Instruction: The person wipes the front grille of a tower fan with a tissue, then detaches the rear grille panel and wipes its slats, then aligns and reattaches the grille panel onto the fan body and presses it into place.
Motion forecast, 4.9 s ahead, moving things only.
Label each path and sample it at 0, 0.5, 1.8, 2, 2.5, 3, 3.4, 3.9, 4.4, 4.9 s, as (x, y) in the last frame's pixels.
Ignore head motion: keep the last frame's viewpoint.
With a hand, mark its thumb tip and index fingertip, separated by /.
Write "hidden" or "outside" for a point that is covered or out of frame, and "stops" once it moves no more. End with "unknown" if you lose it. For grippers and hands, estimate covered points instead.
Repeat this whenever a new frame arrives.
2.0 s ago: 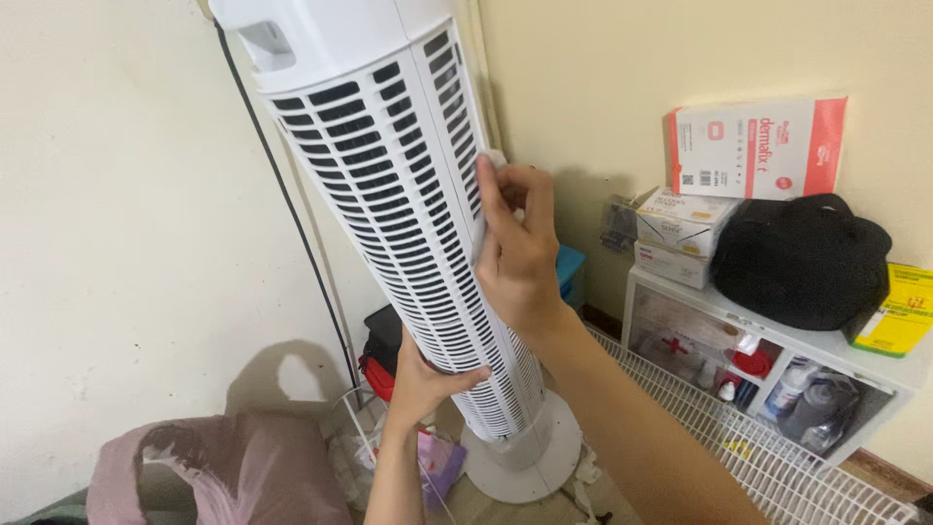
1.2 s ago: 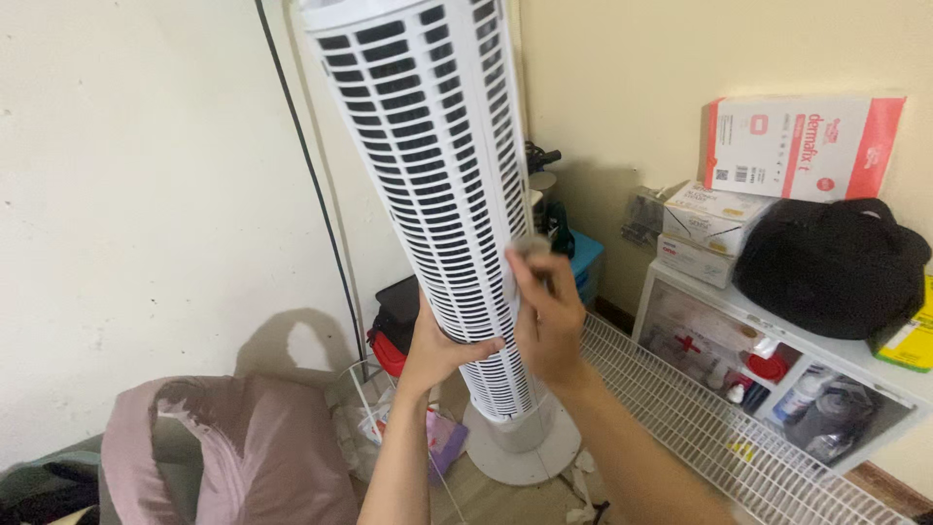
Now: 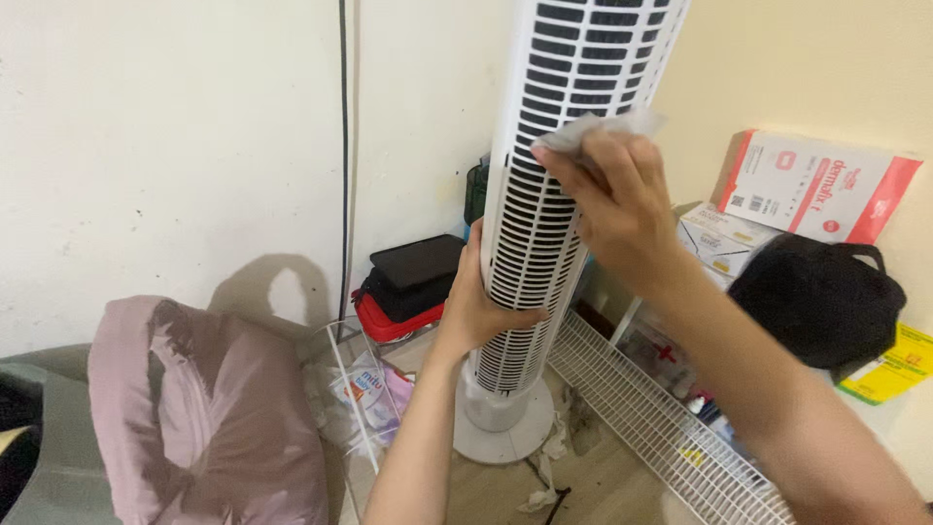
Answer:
white tower fan: (547, 211) (555, 201) (554, 210) (554, 204) (545, 252) (535, 259) (510, 255) (499, 265) (472, 229) (480, 223)
crumpled cleaning tissue: (598, 131) (613, 171) (526, 274) (557, 239) (495, 280) (473, 394) (538, 368) (538, 386) (528, 343) (510, 322)
left hand: (542, 321)/(485, 217) (552, 318)/(493, 214) (539, 333)/(490, 219) (536, 347)/(491, 240) (482, 264)/(501, 244) (521, 313)/(496, 254) (493, 303)/(476, 258) (479, 309)/(454, 261) (505, 352)/(461, 285) (497, 353)/(451, 276)
right hand: (566, 193)/(543, 153) (600, 215)/(580, 180) (523, 305)/(502, 283) (544, 273)/(534, 252) (521, 326)/(505, 303) (502, 418)/(475, 387) (518, 411)/(517, 363) (537, 406)/(546, 367) (494, 380)/(527, 333) (476, 384)/(490, 333)

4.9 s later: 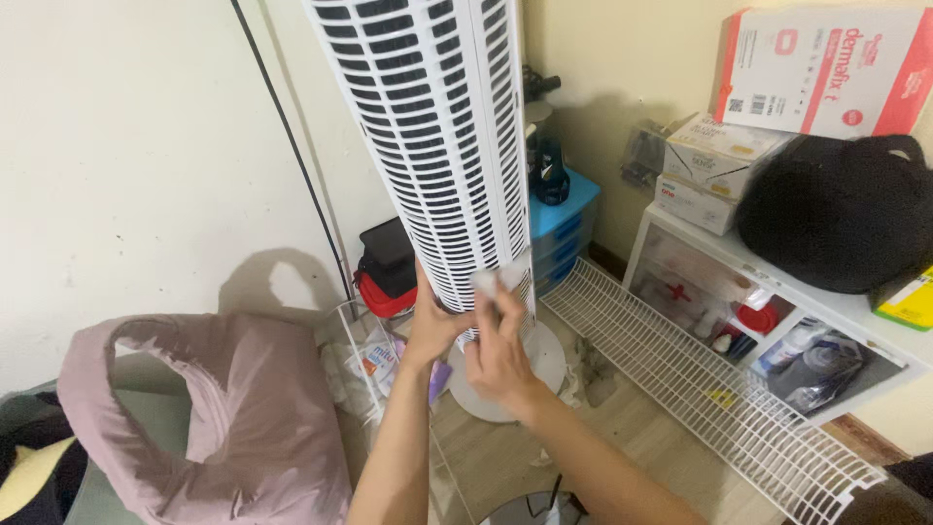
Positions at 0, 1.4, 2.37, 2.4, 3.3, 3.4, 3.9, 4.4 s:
white tower fan: (449, 175) (475, 162) (465, 156) (464, 158) (498, 193) (498, 217) (488, 181) (505, 179)
crumpled cleaning tissue: (503, 277) (514, 247) (521, 312) (526, 310) (369, 31) (405, 56) (459, 329) (445, 306)
left hand: (489, 312)/(432, 238) (487, 299)/(430, 222) (491, 320)/(425, 226) (492, 320)/(426, 225) (501, 320)/(441, 221) (500, 323)/(440, 225) (385, 286)/(442, 234) (390, 282)/(450, 238)
right hand: (477, 346)/(482, 292) (481, 300)/(498, 250) (496, 333)/(503, 299) (495, 332)/(508, 294) (440, 99)/(401, 51) (449, 140)/(410, 88) (482, 372)/(476, 350) (467, 308)/(453, 283)

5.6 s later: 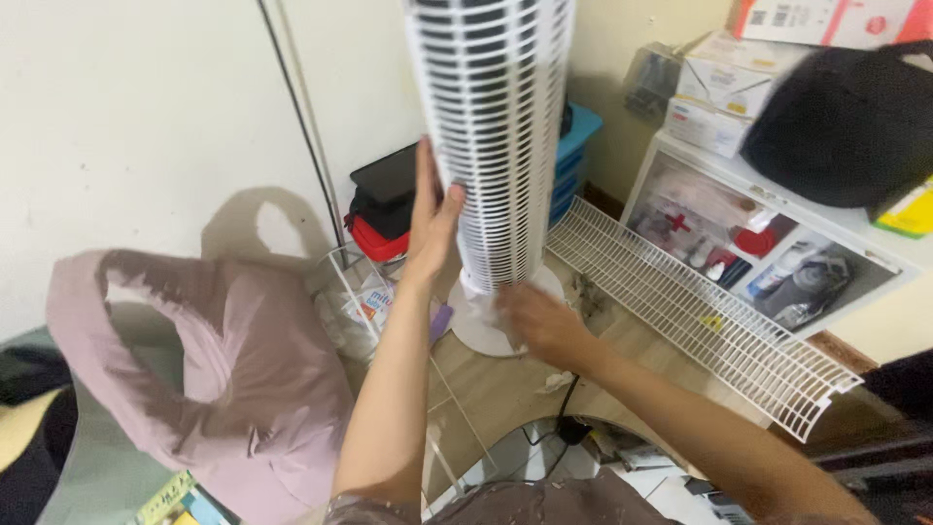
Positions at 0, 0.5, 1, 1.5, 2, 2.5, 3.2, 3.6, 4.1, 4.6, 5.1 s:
white tower fan: (496, 146) (478, 122) (467, 117) (488, 187) stops
crumpled cleaning tissue: (496, 309) (502, 302) (563, 294) (609, 287) hidden hidden (617, 346) stops
white-framed mesh filter: (433, 379) (433, 379) (433, 379) (433, 379) (386, 361) (414, 243) (498, 148) (491, 153) (491, 168) (495, 167) (482, 130)
left hand: (462, 176)/(424, 128) (493, 217)/(445, 163) (498, 202)/(447, 137) (402, 306)/(331, 294) (406, 371)/(349, 354) (460, 361)/(371, 318) (413, 115)/(406, 90) (408, 64)/(407, 50) (411, 86)/(406, 65) (436, 137)/(407, 82) (428, 138)/(402, 98)
right hand: (504, 318)/(489, 304) (462, 312)/(481, 275) (481, 13)/outside (579, 311)/(584, 293) (570, 342)/(566, 327) (467, 287)/(450, 257) (553, 104)/(551, 66) (535, 67)/(549, 53) (534, 99)/(543, 64) (530, 128)/(540, 70) (519, 122)/(548, 38)

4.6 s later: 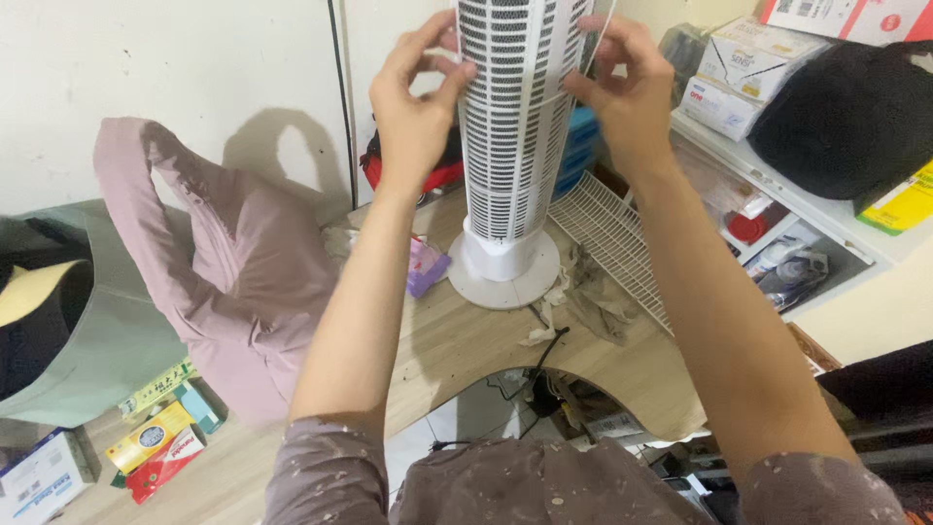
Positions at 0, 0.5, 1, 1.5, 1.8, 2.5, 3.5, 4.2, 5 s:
crumpled cleaning tissue: (598, 306) (598, 306) (598, 306) (598, 306) (598, 306) (598, 306) (663, 309) (821, 429) (393, 152)
white-framed mesh filter: (522, 105) (522, 52) (521, 57) (524, 50) (523, 48) (515, 74) stops
curved white grille panel: (620, 248) (620, 248) (620, 248) (620, 248) (620, 248) (620, 248) (686, 275) (760, 282) (440, 266)
left hand: (471, 71)/(453, 9) (462, 73)/(445, 28) (460, 73)/(449, 39) (455, 77)/(444, 55) (449, 74)/(443, 58) (511, 264)/(509, 255) (593, 318)/(589, 288) (652, 247)/(665, 234) (375, 204)/(413, 180)
right hand: (559, 80)/(578, 21) (550, 73)/outside (552, 71)/(581, 12) (546, 77)/(592, 14) (547, 80)/(598, 14) (658, 213)/(655, 200) (636, 328)/(642, 315) (800, 395)/(784, 381) (400, 92)/(380, 8)

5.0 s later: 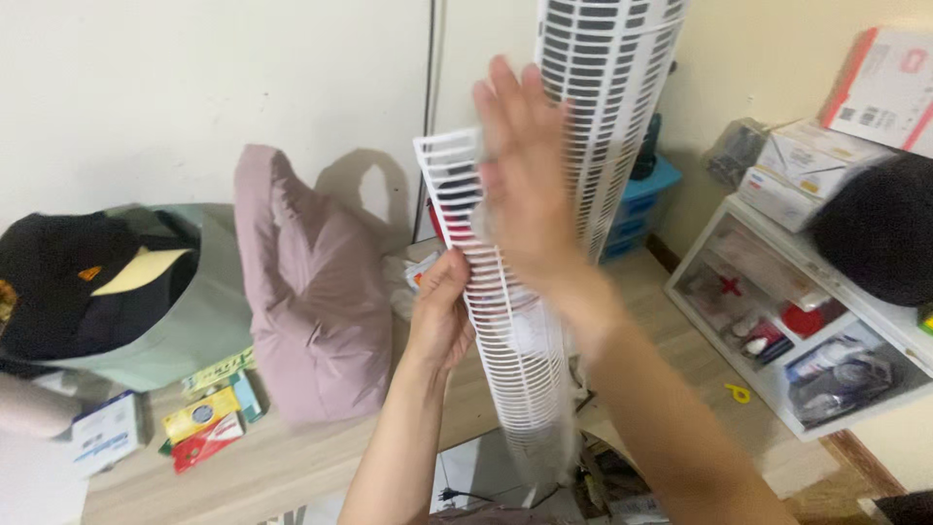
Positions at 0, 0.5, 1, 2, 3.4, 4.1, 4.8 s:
crumpled cleaning tissue: (484, 219) (421, 189) (384, 235) (457, 336) (529, 345) (510, 313) (496, 288)
curved white grille panel: (503, 314) (506, 357) (511, 357) (489, 317) (400, 309) (488, 343) (484, 361)
left hand: (451, 250)/(485, 234) (423, 278)/(458, 261) (431, 285)/(445, 257) (402, 275)/(432, 256) (306, 262)/(339, 232) (412, 284)/(435, 258) (429, 212)/(412, 186)
right hand: (491, 165)/(488, 104) (456, 206)/(440, 152) (417, 254)/(375, 223) (488, 319)/(450, 301) (488, 368)/(464, 329) (482, 223)/(478, 164) (510, 285)/(492, 277)

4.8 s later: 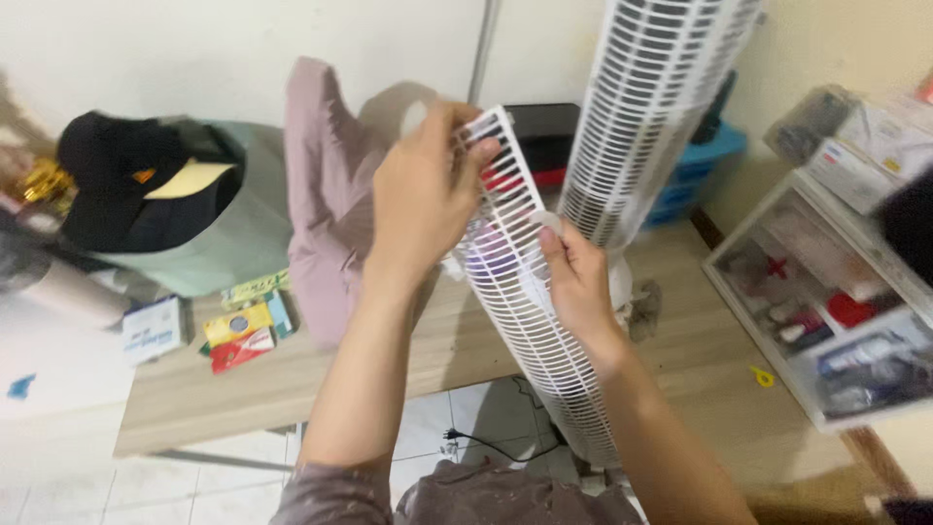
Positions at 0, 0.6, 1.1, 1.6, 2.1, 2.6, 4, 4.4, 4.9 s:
crumpled cleaning tissue: (545, 233) (549, 203) (552, 173) (653, 247) (568, 184) (578, 194) (639, 170) (583, 260) (625, 228)
curved white grille panel: (532, 299) (510, 293) (553, 323) (552, 323) (542, 314) (581, 320) (578, 288) (571, 282) (554, 258)
left hand: (483, 147)/(468, 117) (493, 122)/(480, 101) (532, 160)/(528, 159) (487, 117)/(476, 135) (564, 178)/(546, 186) (564, 144)/(544, 164) (514, 102)/(498, 137) (498, 91)/(480, 129) (580, 171)/(533, 195)
right hand: (551, 240)/(532, 230) (529, 232)/(523, 238) (550, 189)/(516, 200) (687, 247)/(651, 236) (568, 195)/(560, 172) (586, 204)/(574, 194) (702, 169)/(705, 158) (576, 265)/(565, 256) (677, 193)/(664, 183)

